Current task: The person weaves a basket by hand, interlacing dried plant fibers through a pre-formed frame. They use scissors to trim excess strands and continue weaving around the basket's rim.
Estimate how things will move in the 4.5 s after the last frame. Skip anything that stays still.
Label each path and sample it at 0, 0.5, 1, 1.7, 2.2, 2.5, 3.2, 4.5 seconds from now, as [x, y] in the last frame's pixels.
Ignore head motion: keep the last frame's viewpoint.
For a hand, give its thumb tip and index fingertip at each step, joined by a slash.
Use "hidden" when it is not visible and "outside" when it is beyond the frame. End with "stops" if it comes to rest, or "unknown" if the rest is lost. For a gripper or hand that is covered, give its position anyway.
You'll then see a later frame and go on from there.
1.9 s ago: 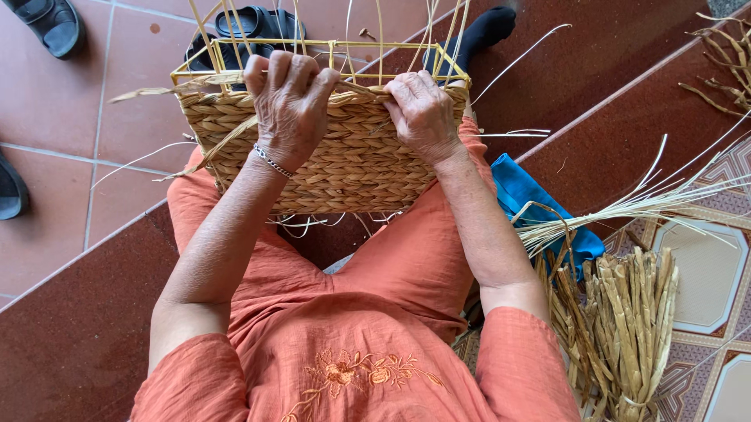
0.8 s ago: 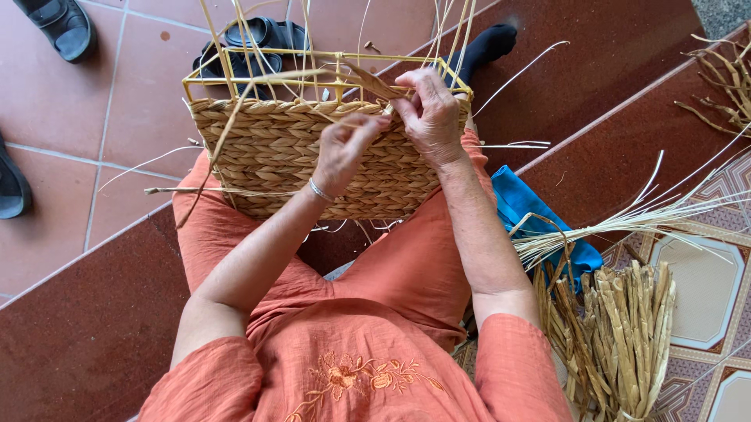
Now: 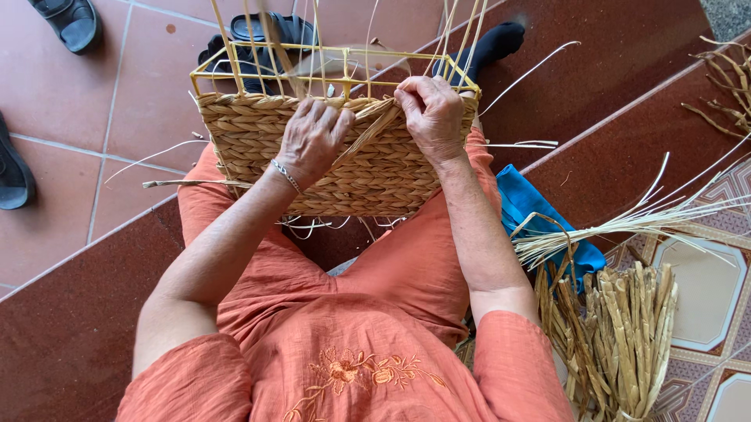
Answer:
woven basket with yellow frame: [338, 141] [334, 140] [327, 138] [329, 136] [329, 136] [327, 136] [326, 135] [311, 133]
left hand: [340, 124]/[342, 117] [286, 114]/[267, 121] [327, 154]/[323, 143] [350, 76]/[347, 54] [337, 109]/[343, 110] [312, 105]/[300, 54] [292, 100]/[281, 100] [282, 116]/[276, 116]
right hand: [397, 90]/[403, 89] [393, 82]/[405, 80] [381, 88]/[379, 80] [382, 87]/[381, 82] [372, 81]/[374, 81] [365, 96]/[365, 97] [352, 91]/[358, 91] [339, 105]/[328, 84]

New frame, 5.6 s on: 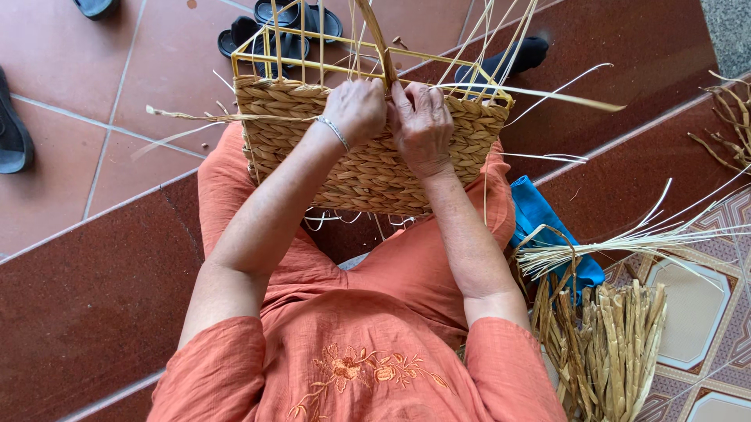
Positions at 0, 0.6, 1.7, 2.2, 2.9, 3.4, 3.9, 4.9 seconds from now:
woven basket with yellow frame: [368, 136] [370, 135] [373, 136] [371, 136] [374, 139] [364, 141] [369, 142] [348, 150]
left hand: [377, 106]/[371, 101] [373, 102]/[378, 89] [382, 91]/[385, 88] [377, 90]/[377, 92] [385, 107]/[369, 110] [362, 113]/[354, 95] [291, 98]/[283, 96] [165, 114]/[165, 118]
right hand: [390, 101]/[398, 81] [396, 127]/[393, 91] [406, 110]/[395, 89] [411, 112]/[400, 87] [424, 124]/[414, 107] [511, 125]/[524, 118] [480, 121]/[491, 116] [556, 184]/[547, 185]

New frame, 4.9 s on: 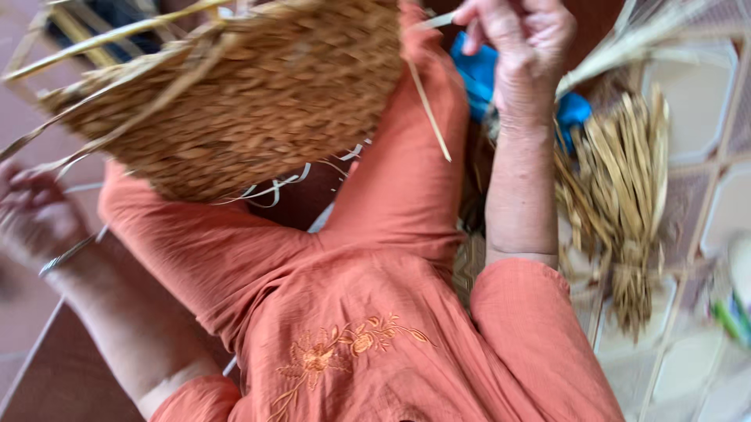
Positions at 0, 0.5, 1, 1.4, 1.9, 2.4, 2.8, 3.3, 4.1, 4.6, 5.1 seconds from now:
woven basket with yellow frame: [235, 88] [235, 88] [235, 88] [269, 82] [276, 71] [277, 70] [279, 67] [281, 66] [272, 61] [255, 48] [254, 47]
black scissors: hidden [483, 224] [537, 211] [508, 166] [427, 83] [425, 79] [418, 77] [424, 91] [389, 118] [308, 95] [297, 88]
left hand: [20, 159]/[24, 164] [85, 157]/[84, 152] [326, 62]/[311, 54] [351, 43]/[343, 46] [356, 31]/[347, 37] [356, 32]/[348, 40] [353, 34]/[346, 40] [347, 61]/[343, 65] [217, 85]/[193, 72] [208, 14]/[198, 22] [198, 13]/[194, 22]
right hand: [491, 5]/[482, 12] [490, 217]/[504, 213] [524, 214]/[534, 199] [546, 196]/[477, 174] [446, 90]/[404, 103] [445, 82]/[399, 98] [434, 82]/[397, 101] [448, 112]/[401, 108] [415, 148]/[386, 118] [352, 87]/[306, 110] [324, 81]/[298, 109]

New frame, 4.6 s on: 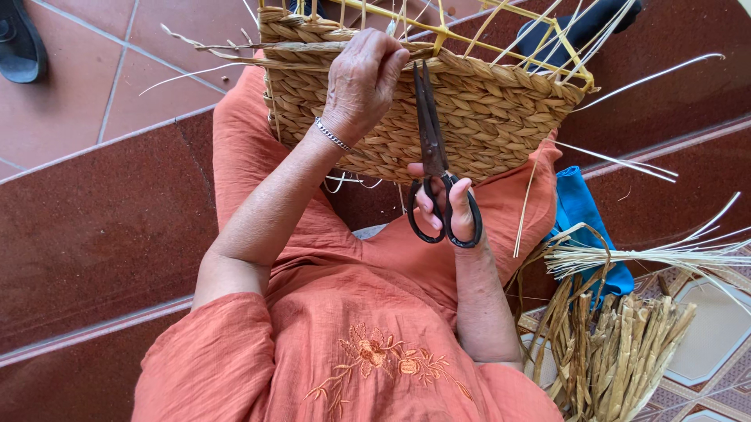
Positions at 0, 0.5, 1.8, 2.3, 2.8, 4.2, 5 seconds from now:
woven basket with yellow frame: [417, 100] [415, 98] hidden [360, 117] [349, 99] [392, 114] [392, 114]
black scissors: [434, 164] [428, 153] [474, 354] [450, 363] [427, 372] hidden hidden
dried plant fiber strand: hidden hidden hidden hidden [522, 387] [350, 153] [263, 153]
right hand: [472, 182]/[412, 166] [452, 162]/[406, 160] [465, 330]/[488, 325] [423, 368]/[452, 363] [499, 341]/[501, 344] [351, 176]/[348, 193] [321, 232]/[330, 238]

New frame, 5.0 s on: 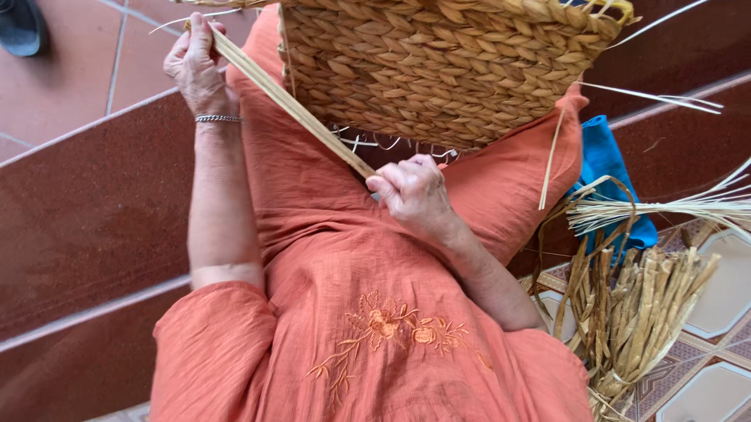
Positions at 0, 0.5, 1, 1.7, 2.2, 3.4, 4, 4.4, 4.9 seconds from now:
woven basket with yellow frame: [434, 64] [434, 64] [434, 64] [438, 28] [435, 30] [442, 25] stops
dried plant fiber strand: [293, 108] [186, 20] outside outside outside [333, 4] outside outside outside
left hand: [196, 14]/[217, 29] outside unknown
right hand: [369, 179]/[377, 187] [441, 204]/[449, 206] [456, 52]/[458, 42] outside outside outside outside outside outside

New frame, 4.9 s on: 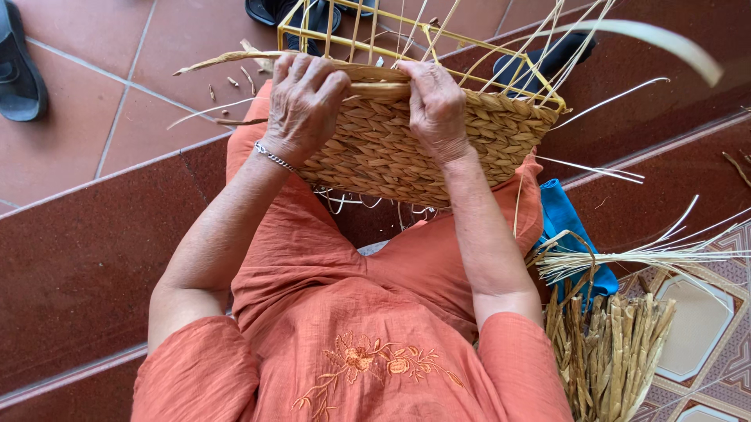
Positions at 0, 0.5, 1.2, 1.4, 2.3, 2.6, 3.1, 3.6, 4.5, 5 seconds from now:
woven basket with yellow frame: [413, 127] [410, 122] [412, 122] [413, 123] [406, 120] [398, 126] [409, 120] [409, 117] stops
dried plant fiber strand: [358, 73] [336, 44] [330, 56] [326, 63] [336, 72] [332, 76] hidden hidden hidden hidden
left hand: [344, 85]/[344, 82] [379, 56]/[379, 27] [359, 87]/[368, 90] [382, 114]/[385, 97] [301, 78]/[292, 59] [329, 109]/[323, 93] [326, 62]/[331, 54] [347, 43]/[348, 36] [304, 66]/[303, 60] [313, 94]/[305, 92]
right hand: [408, 78]/[401, 66] [411, 70]/[411, 63] [405, 65]/[408, 58] [399, 70]/[402, 69] [398, 57]/[415, 50] [386, 62]/[380, 60] [378, 63]/[381, 59] [381, 58]/[383, 49] [372, 51]/[380, 54] [364, 49]/[356, 39]

